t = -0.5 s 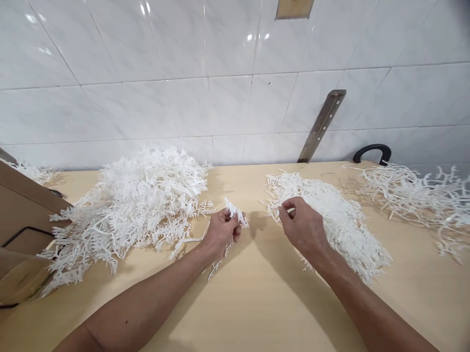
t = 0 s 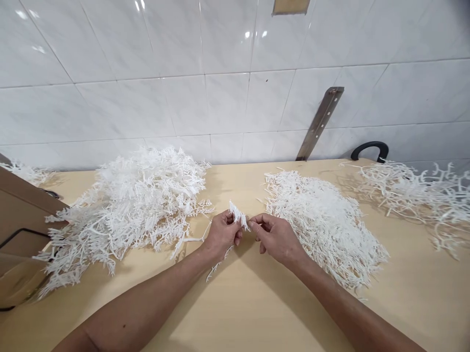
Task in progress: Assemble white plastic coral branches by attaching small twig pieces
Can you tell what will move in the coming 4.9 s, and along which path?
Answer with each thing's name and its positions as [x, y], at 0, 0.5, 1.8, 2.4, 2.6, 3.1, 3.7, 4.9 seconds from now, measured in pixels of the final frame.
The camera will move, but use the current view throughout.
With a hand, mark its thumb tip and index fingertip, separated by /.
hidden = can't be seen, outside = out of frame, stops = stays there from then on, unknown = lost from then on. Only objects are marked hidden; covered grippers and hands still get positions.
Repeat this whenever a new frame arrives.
white plastic coral branch: [236, 221] [235, 221] [233, 219] [232, 221] [235, 221] [243, 225] [251, 225] [249, 230]
left hand: [248, 220]/[243, 223] [250, 219]/[243, 224] [237, 221]/[243, 221] [235, 219]/[240, 224] [238, 223]/[244, 226] [244, 227]/[243, 235] [253, 224]/[250, 234] [256, 235]/[254, 229]
right hand: [250, 223]/[249, 230] [251, 228]/[250, 232] [288, 205]/[285, 204] [249, 238]/[250, 246] [258, 225]/[257, 230] [257, 220]/[253, 218] [260, 212]/[263, 220] [255, 216]/[258, 228]

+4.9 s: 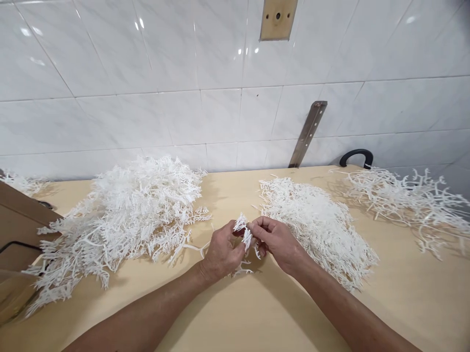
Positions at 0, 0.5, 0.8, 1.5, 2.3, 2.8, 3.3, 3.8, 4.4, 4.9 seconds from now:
left hand: [252, 242]/[249, 236] [249, 242]/[250, 237] [245, 233]/[246, 232] [250, 227]/[248, 238] [248, 229]/[243, 241] [245, 225]/[241, 237] [246, 225]/[238, 237] [245, 229]/[236, 241] stops
right hand: [250, 223]/[253, 235] [246, 225]/[251, 235] [246, 224]/[252, 233] [248, 226]/[248, 230] [251, 223]/[250, 226] [252, 223]/[252, 231] [253, 226]/[250, 231] [260, 223]/[258, 227] [258, 220]/[256, 225] [251, 229]/[251, 234]

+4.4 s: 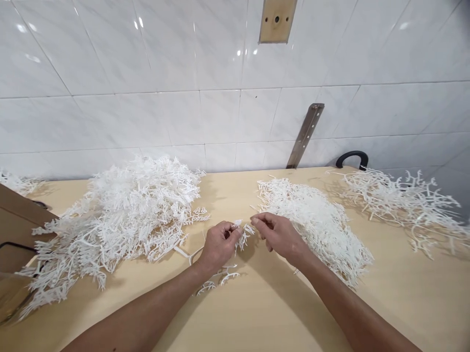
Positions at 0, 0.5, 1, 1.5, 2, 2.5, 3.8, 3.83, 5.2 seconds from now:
right hand: [257, 220]/[254, 225] [249, 230]/[249, 234] [248, 230]/[248, 233] [253, 225]/[255, 228] [249, 222]/[249, 234] [245, 230]/[247, 236] [271, 214]/[270, 216] [276, 211]/[275, 213] [249, 237]/[249, 243]

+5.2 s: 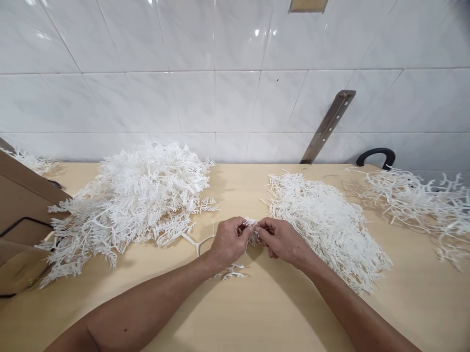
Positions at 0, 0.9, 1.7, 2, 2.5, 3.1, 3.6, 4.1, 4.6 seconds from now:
right hand: [258, 231]/[257, 237] [252, 230]/[252, 232] [269, 219]/[270, 221] [261, 221]/[262, 220] [251, 228]/[253, 233] [253, 229]/[254, 233] [254, 229]/[254, 230] [253, 226]/[254, 230] [253, 230]/[253, 231]

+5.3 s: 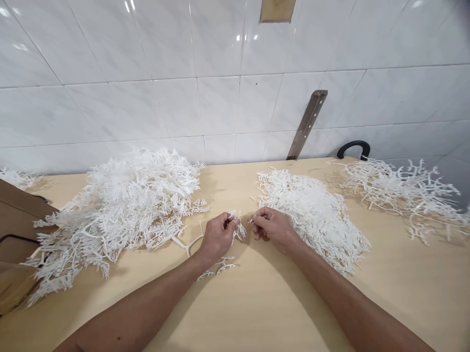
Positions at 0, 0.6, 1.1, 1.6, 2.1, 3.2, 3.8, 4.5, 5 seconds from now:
white plastic coral branch: [237, 230] [238, 230] [238, 230] [235, 229] [238, 229] [238, 230] [236, 230] [226, 226] [228, 227]
right hand: [252, 220]/[255, 220] [241, 224]/[246, 232] [243, 228]/[246, 234] [242, 231]/[242, 231] [264, 207]/[267, 211] [247, 226]/[244, 227] [245, 227]/[244, 231] [245, 234]/[245, 237] [246, 231]/[244, 231]

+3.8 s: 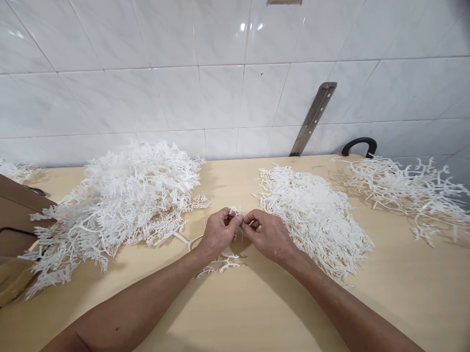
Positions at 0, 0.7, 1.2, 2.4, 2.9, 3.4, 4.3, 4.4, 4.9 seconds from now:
white plastic coral branch: [236, 227] [226, 222] [228, 224] [242, 232] [242, 235] [244, 231] [240, 230] [239, 230] [238, 225]
left hand: [243, 216]/[237, 223] [236, 210]/[232, 219] [236, 208]/[229, 219] [249, 222]/[247, 233] [249, 218]/[242, 242] [255, 224]/[245, 233] [248, 217]/[246, 224] [248, 216]/[244, 225] [247, 215]/[243, 222]
right hand: [245, 224]/[244, 228] [245, 231]/[245, 234] [246, 228]/[244, 228] [258, 207]/[254, 207] [250, 222]/[252, 227] [251, 218]/[254, 223] [247, 218]/[251, 224] [247, 217]/[251, 223] [248, 218]/[248, 219]

